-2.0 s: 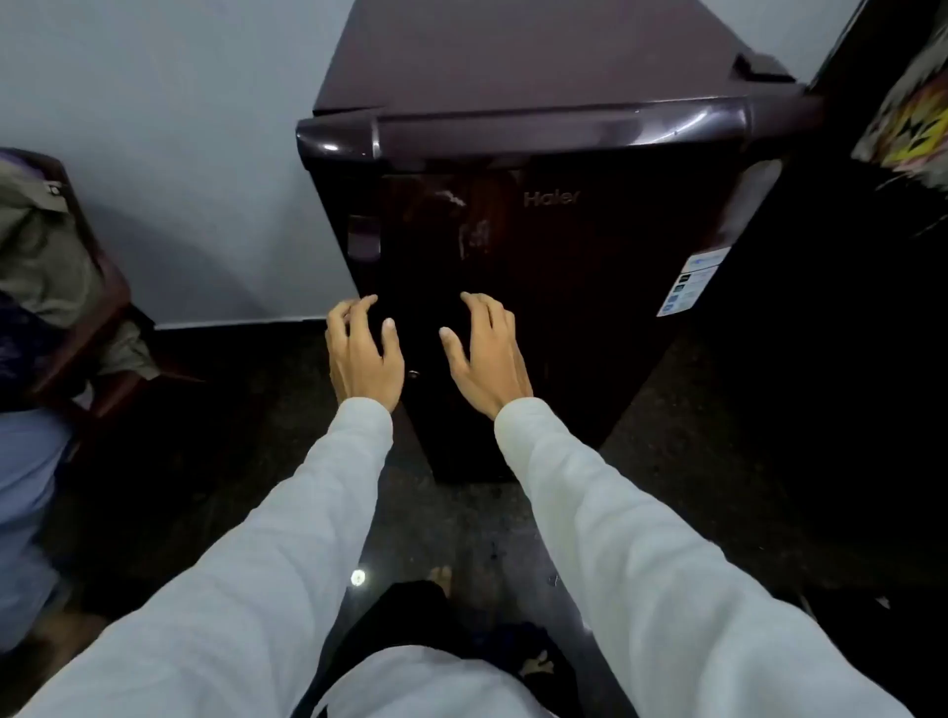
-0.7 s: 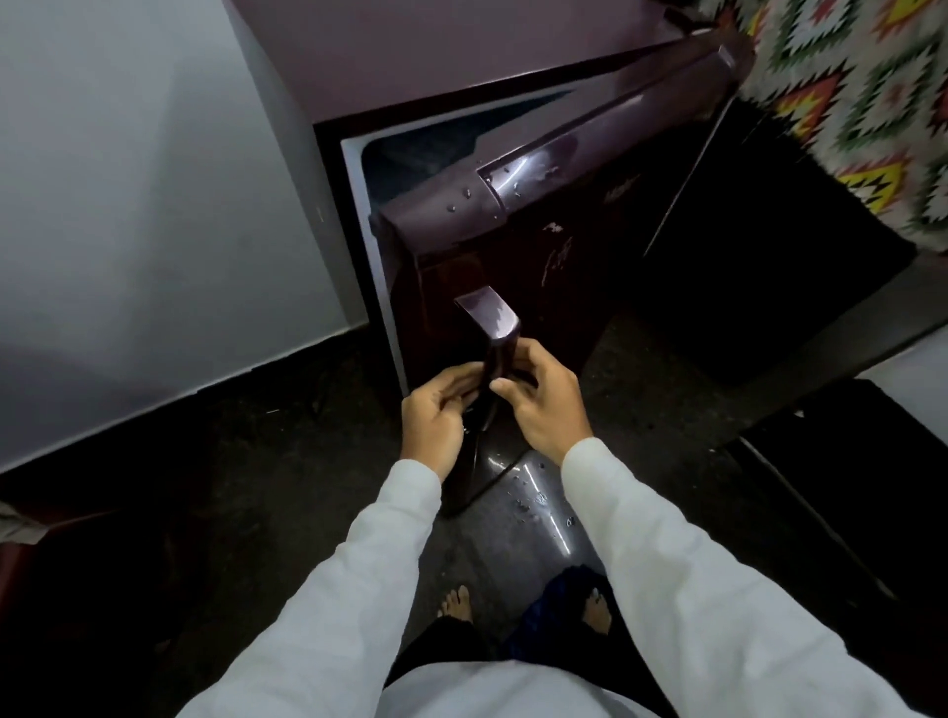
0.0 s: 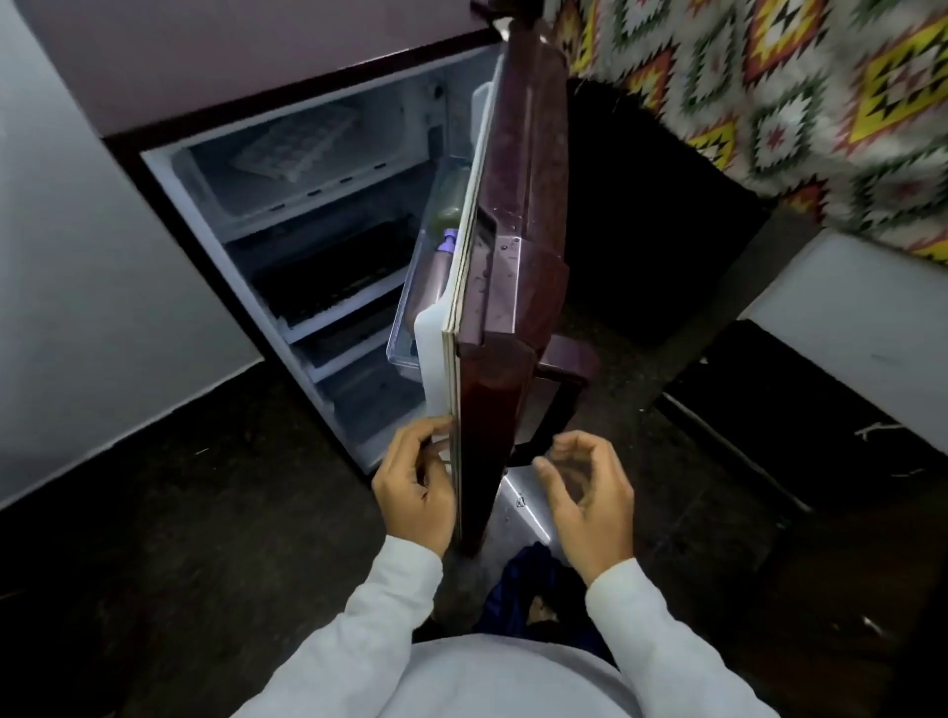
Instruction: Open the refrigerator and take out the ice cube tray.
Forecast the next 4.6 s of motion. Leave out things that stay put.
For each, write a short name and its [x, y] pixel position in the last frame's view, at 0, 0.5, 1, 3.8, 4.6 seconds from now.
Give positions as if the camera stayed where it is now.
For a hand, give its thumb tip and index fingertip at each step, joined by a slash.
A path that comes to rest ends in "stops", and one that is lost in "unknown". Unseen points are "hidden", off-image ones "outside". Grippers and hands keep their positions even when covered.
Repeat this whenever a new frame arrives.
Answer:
maroon refrigerator door: [489, 281] [566, 282] [601, 277] [626, 245] [626, 245]
white ice cube tray: [293, 144] [293, 144] [293, 144] [293, 144] [390, 213]
left hand: [427, 457]/[448, 424] [559, 472]/[603, 429] [658, 457]/[708, 404] [301, 216]/[260, 182] [386, 245]/[319, 185]
right hand: [539, 462]/[555, 445] [606, 463]/[661, 435] [725, 412]/[753, 401] [355, 150]/[370, 117] [459, 206]/[452, 214]

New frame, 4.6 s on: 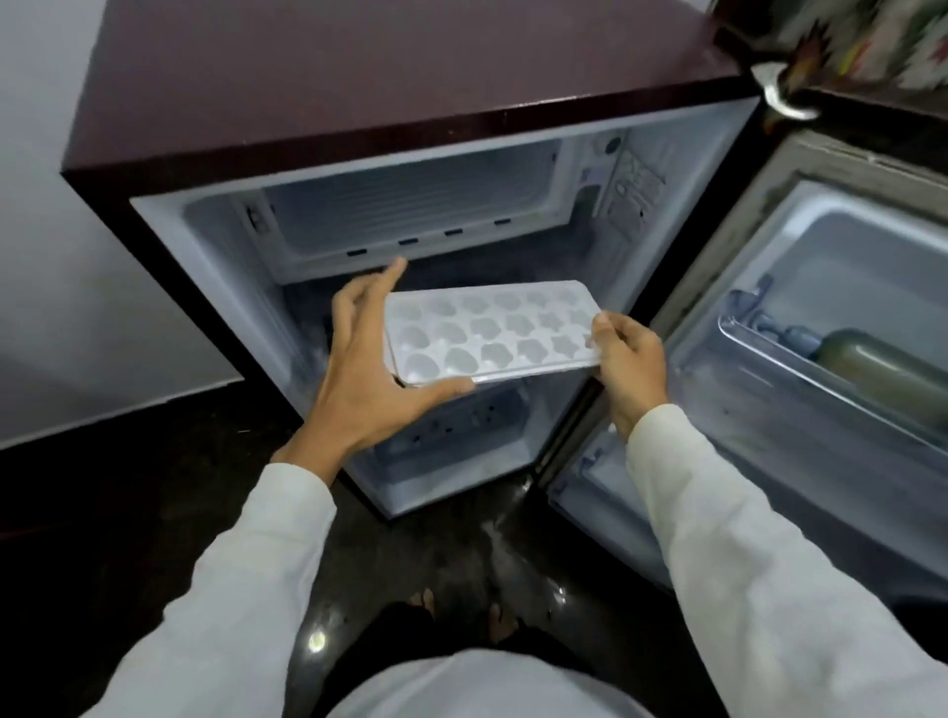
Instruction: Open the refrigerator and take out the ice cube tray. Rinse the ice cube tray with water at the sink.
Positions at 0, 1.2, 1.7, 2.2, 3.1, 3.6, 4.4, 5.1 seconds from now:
white ice cube tray: [493, 332] outside outside hidden hidden hidden hidden hidden
left hand: [472, 383]/[404, 265] outside outside unknown
right hand: [595, 317]/[581, 321] outside outside unknown

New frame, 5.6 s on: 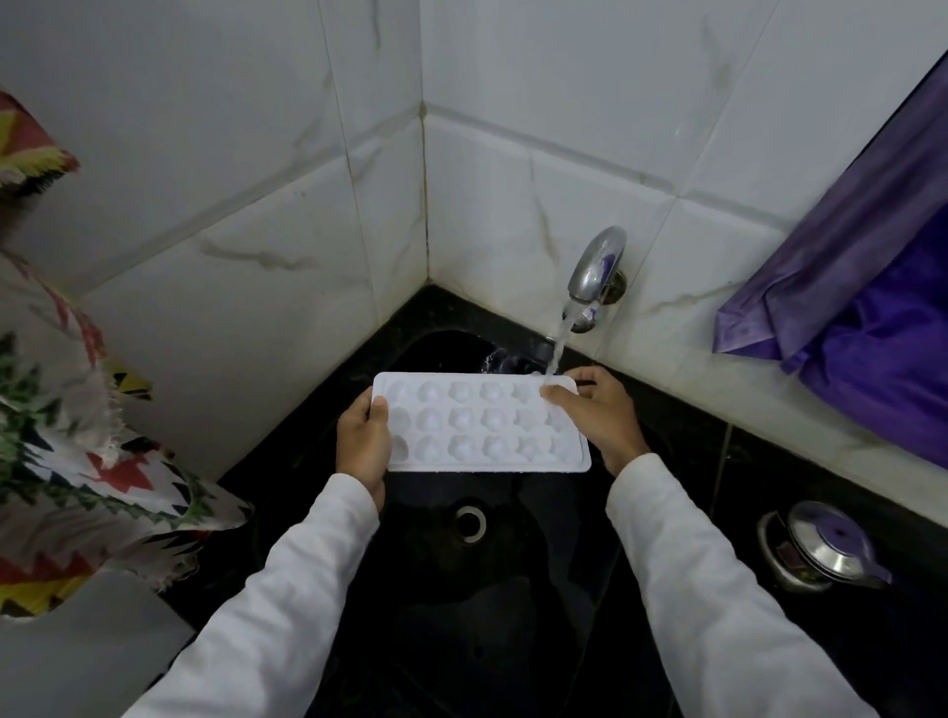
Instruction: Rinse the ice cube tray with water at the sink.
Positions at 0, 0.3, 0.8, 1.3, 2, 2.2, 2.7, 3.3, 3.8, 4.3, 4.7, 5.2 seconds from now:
white ice cube tray: [478, 422] [471, 413] [468, 417] [466, 413] [472, 404] [470, 390] [471, 374] [468, 372] [479, 390] [486, 387] [484, 398] [476, 403]
left hand: [378, 398]/[399, 384] [369, 399]/[386, 384] [369, 392]/[388, 379] [366, 392]/[385, 378] [374, 385]/[394, 370] [375, 382]/[396, 370] [375, 373]/[393, 356] [374, 369]/[393, 354] [378, 379]/[392, 362] [389, 371]/[402, 348] [387, 380]/[400, 359] [382, 380]/[392, 368]
right hand: [544, 389]/[562, 379] [562, 358]/[561, 358] [578, 312]/[572, 311] [579, 307]/[568, 322] [554, 413]/[539, 399] [556, 390]/[544, 375] [558, 370]/[561, 359] [539, 397]/[551, 380] [533, 410]/[560, 358] [531, 383]/[558, 355] [532, 392]/[557, 365] [574, 400]/[570, 373]

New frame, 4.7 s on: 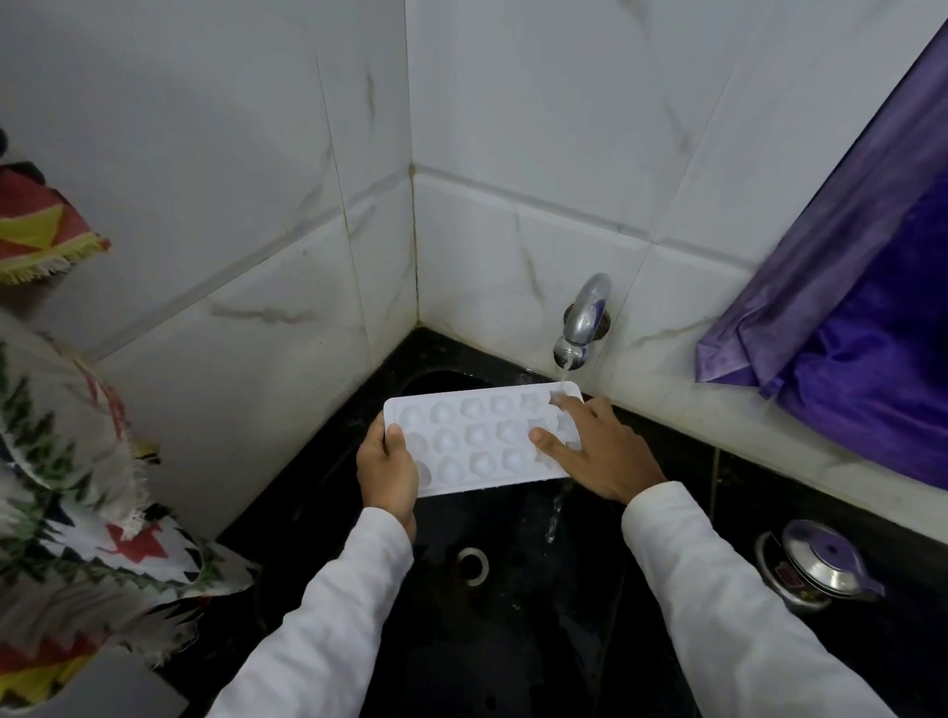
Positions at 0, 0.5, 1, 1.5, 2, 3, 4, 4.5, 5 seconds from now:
white ice cube tray: [486, 438] [478, 443] [486, 453] [497, 486] [501, 494] [507, 438] [499, 417] stops
left hand: [390, 426]/[401, 404] [384, 426]/[393, 414] [394, 450]/[396, 442] [387, 494]/[398, 481] [411, 481]/[413, 455] [421, 410]/[435, 401] [419, 404]/[433, 395] [419, 389]/[435, 384] [421, 393]/[436, 385]
right hand: [533, 430]/[553, 402] [571, 435]/[566, 409] [585, 462]/[588, 450] [610, 512]/[603, 499] [600, 496]/[604, 482] [593, 447]/[554, 410] [599, 416]/[570, 390] [567, 415]/[551, 407] [572, 423]/[549, 414]

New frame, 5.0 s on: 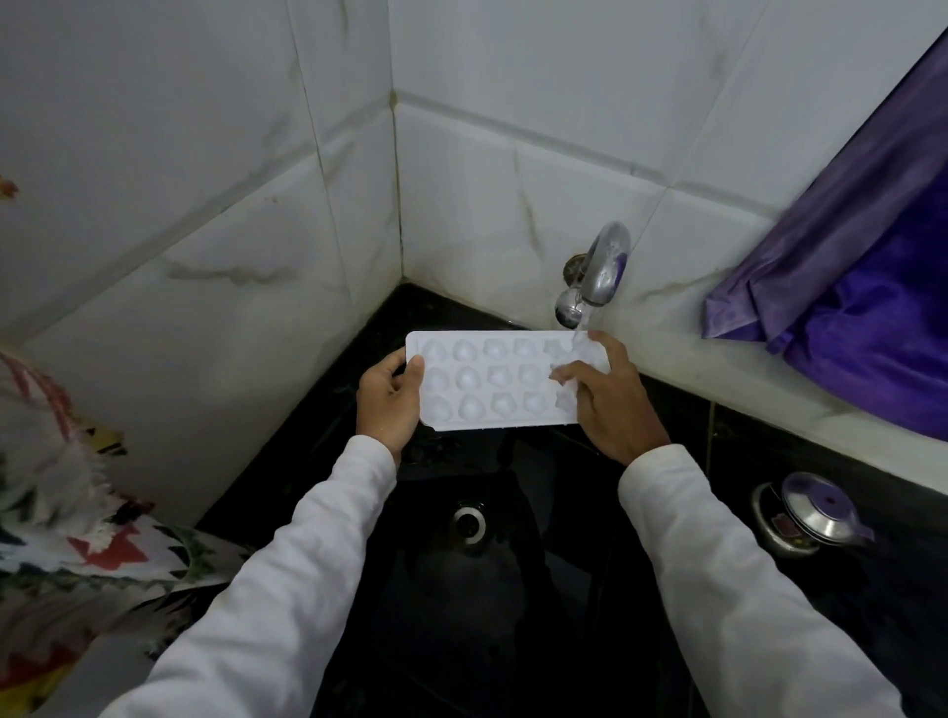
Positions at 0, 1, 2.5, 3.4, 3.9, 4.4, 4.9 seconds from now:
white ice cube tray: [505, 379] [502, 367] [494, 443] [523, 441] [545, 455] [537, 410] [543, 405]
left hand: [417, 359]/[433, 350] [414, 349]/[427, 351] [405, 421]/[413, 409] [411, 431]/[419, 419] [446, 430]/[452, 408] [448, 390]/[455, 373] [456, 385]/[474, 370]
right hand: [578, 386]/[553, 376] [586, 391]/[560, 393] [585, 456]/[582, 443] [630, 468]/[623, 457] [648, 462]/[657, 443] [582, 398]/[584, 375] [573, 394]/[556, 377]

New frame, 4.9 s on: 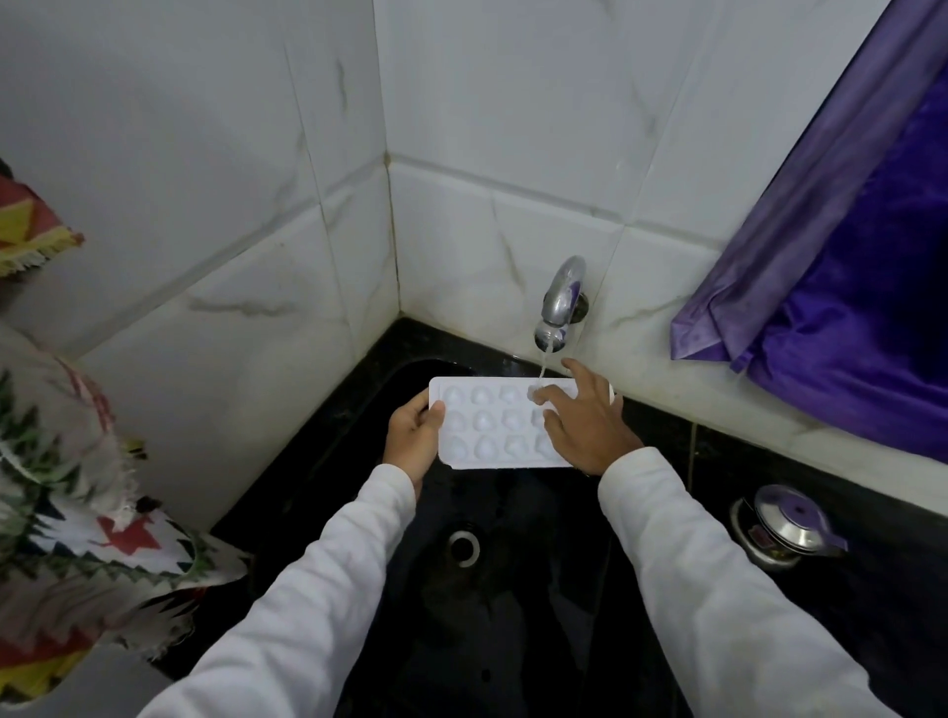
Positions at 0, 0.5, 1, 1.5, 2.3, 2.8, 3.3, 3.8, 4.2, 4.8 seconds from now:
white ice cube tray: [521, 422] [525, 409] [518, 399] [518, 397] [516, 393] [503, 380] [511, 394] [504, 406] [502, 445] [515, 447]
left hand: [441, 403]/[456, 389] [444, 390]/[454, 373] [439, 384]/[449, 371] [436, 384]/[448, 371] [431, 381]/[442, 368] [426, 375]/[435, 367] [431, 383]/[439, 373] [422, 396]/[436, 387] [416, 430]/[426, 416] [416, 443]/[416, 433]
right hand: [550, 411]/[535, 397] [554, 400]/[537, 383] [564, 387]/[553, 375] [552, 400]/[535, 398] [536, 403]/[544, 388] [525, 418]/[544, 393] [522, 434]/[531, 418] [543, 424]/[557, 412] [582, 454]/[579, 444] [597, 467]/[606, 462]

